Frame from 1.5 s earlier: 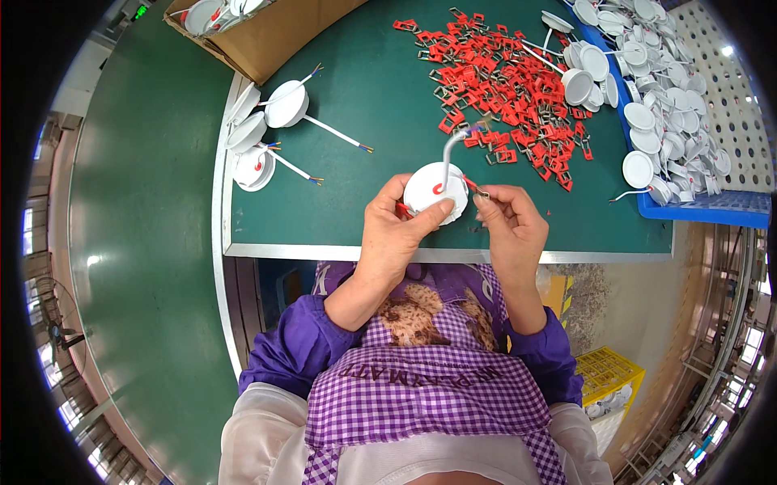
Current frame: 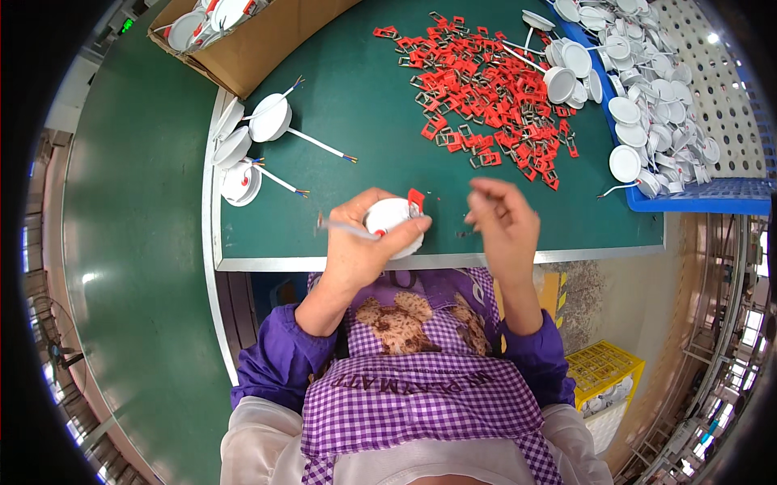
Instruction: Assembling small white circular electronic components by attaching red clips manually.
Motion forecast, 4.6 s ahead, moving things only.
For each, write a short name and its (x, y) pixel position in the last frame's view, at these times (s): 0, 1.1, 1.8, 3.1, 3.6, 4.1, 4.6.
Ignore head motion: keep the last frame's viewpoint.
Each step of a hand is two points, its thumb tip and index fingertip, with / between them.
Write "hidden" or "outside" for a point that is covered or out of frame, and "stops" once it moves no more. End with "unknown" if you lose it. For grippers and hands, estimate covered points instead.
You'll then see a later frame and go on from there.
white round downlight with cable: (228, 118) (228, 118) (278, 47) (434, 185) (434, 197) (422, 222) (420, 235)
red spring clip: hidden hidden hidden (463, 188) (465, 196) (458, 220) (451, 232)
left hand: (429, 228)/(412, 216) (218, 128)/(209, 95) (283, 55)/(276, 52) (449, 198)/(438, 175) (449, 209)/(438, 186) (449, 238)/(441, 209) (444, 241)/(437, 219)
right hand: (468, 201)/(469, 184) (497, 159)/(498, 153) (508, 161)/(510, 148) (473, 195)/(471, 188) (470, 199)/(474, 184) (459, 221)/(454, 207) (458, 217)/(453, 223)

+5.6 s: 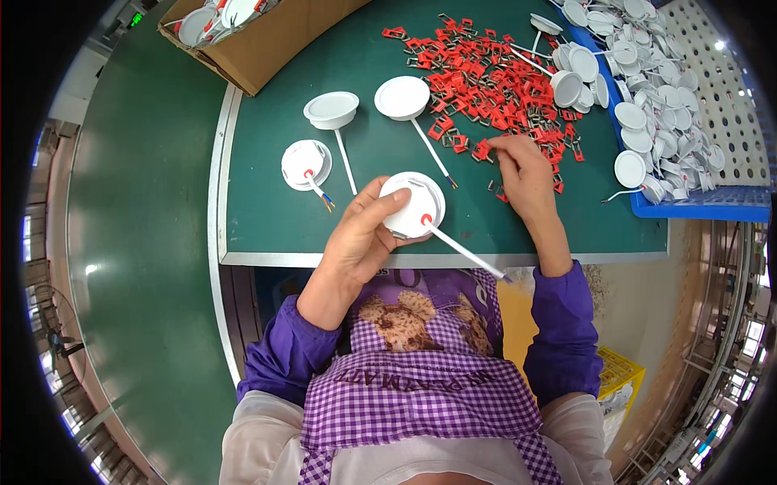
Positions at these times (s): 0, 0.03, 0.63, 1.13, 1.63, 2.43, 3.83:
white round downlight with cable: (412, 204) (412, 205) (430, 221) (433, 216) (438, 212) (442, 213) (434, 228)
red spring clip: (499, 192) (499, 192) (493, 185) (493, 191) (473, 207) (477, 204) (457, 210)
left hand: (406, 191)/(409, 182) (405, 190)/(409, 182) (440, 221)/(436, 204) (443, 224)/(439, 208) (453, 219)/(447, 207) (454, 222)/(449, 204) (462, 238)/(449, 219)
right hand: (501, 152)/(496, 146) (504, 152)/(500, 145) (494, 194)/(498, 189) (493, 200)/(503, 198) (482, 216)/(483, 205) (487, 210)/(487, 202) (461, 231)/(461, 199)

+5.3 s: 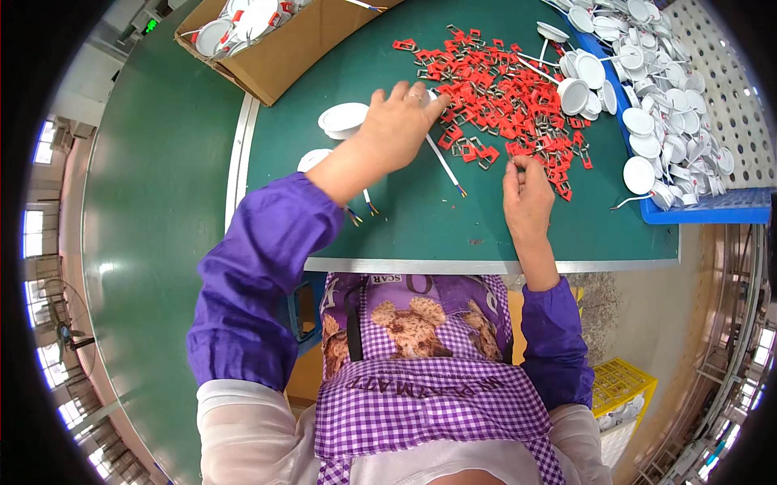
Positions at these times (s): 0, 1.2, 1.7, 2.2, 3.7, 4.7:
white round downlight with cable: (425, 104) (456, 203) (458, 207) (445, 235) (432, 222) (446, 219)
red spring clip: hidden (479, 191) (483, 192) (470, 220) hidden hidden
left hand: (411, 123)/(447, 91) (466, 213)/(458, 189) (472, 221)/(466, 196) (476, 247)/(465, 223) (449, 228)/(443, 213) (462, 227)/(455, 211)
right hand: (509, 169)/(516, 164) (487, 210)/(489, 198) (489, 211)/(494, 194) (474, 238)/(473, 209) (484, 211)/(482, 202) (478, 230)/(475, 215)

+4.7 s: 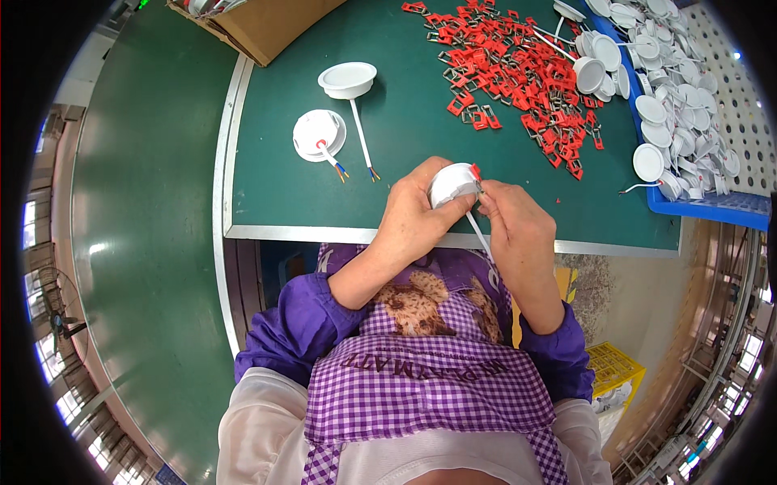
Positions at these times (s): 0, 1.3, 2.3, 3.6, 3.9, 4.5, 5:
white round downlight with cable: (454, 188) (458, 185) (448, 210) outside stops
white round downlight with cable: (347, 79) (347, 79) (347, 79) (370, 57) (433, 94) (454, 166) (462, 164)
red spring clip: hidden hidden hidden hidden (522, 141) (493, 163) (492, 157)
left hand: (471, 197)/(464, 179) (477, 200)/(470, 182) (480, 210)/(469, 202) (373, 86)/(366, 52) (426, 78)/(446, 102) (472, 176)/(465, 156) (474, 178)/(468, 161)
right hand: (489, 201)/(487, 185) (491, 198)/(492, 185) (496, 177)/(496, 158) (513, 141)/(506, 117) (523, 146)/(522, 130) (503, 173)/(503, 163) (494, 178)/(496, 168)

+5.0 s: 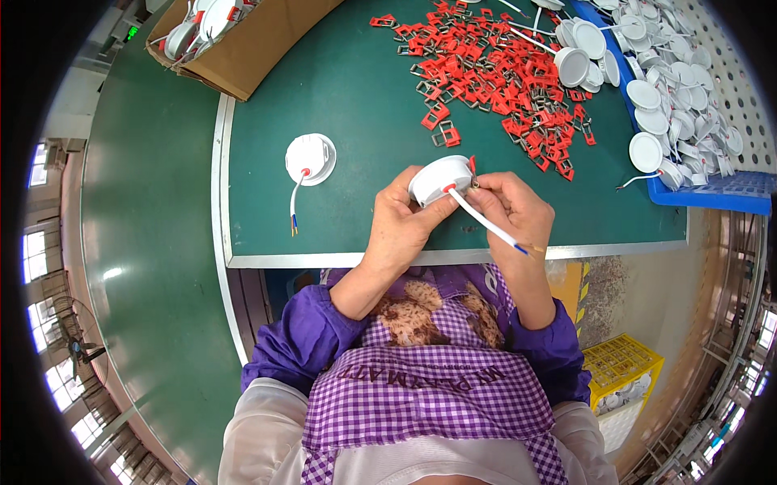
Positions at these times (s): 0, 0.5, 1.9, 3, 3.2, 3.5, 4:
white round downlight with cable: (441, 181) (429, 221) (400, 213) (402, 196) (403, 191) (416, 191) (426, 190)
red spring clip: (472, 170) (458, 200) (421, 204) (413, 235) (408, 225) hidden hidden
left hand: (455, 194)/(449, 176) (455, 238)/(443, 209) (419, 239)/(415, 203) (399, 187)/(403, 174) (406, 183)/(408, 168) (439, 195)/(433, 177) (446, 197)/(437, 177)
right hand: (477, 190)/(478, 181) (450, 221)/(449, 184) (427, 185)/(438, 194) (460, 150)/(449, 135) (466, 150)/(459, 134) (465, 164)/(461, 154) (460, 194)/(460, 182)

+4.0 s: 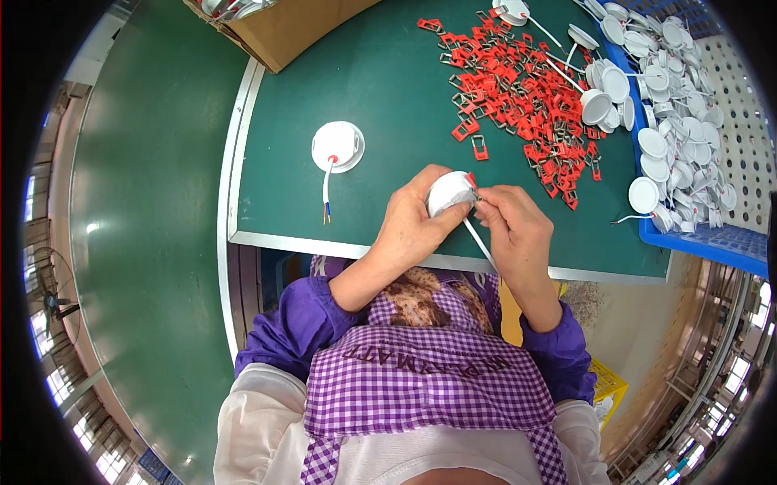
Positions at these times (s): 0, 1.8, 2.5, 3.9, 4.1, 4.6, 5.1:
white round downlight with cable: (452, 195) (408, 75) hidden hidden hidden hidden hidden
white round downlight with cable: (338, 147) (338, 147) (338, 147) (384, 171) (424, 180) (439, 191) (446, 189)
red spring clip: (472, 184) (431, 34) hidden hidden hidden hidden hidden
red spring clip: hidden hidden hidden (485, 103) (469, 143) (478, 168) (465, 179)
left hand: (467, 204)/(461, 184) (427, 58)/(429, 51) outside (407, 204)/(380, 145) (441, 202)/(423, 144) (453, 201)/(446, 184) (459, 199)/(450, 177)
right hand: (481, 204)/(482, 194) (548, 48)/(553, 49) outside (491, 112)/(486, 104) (470, 150)/(470, 143) (480, 177)/(486, 172) (479, 203)/(479, 184)

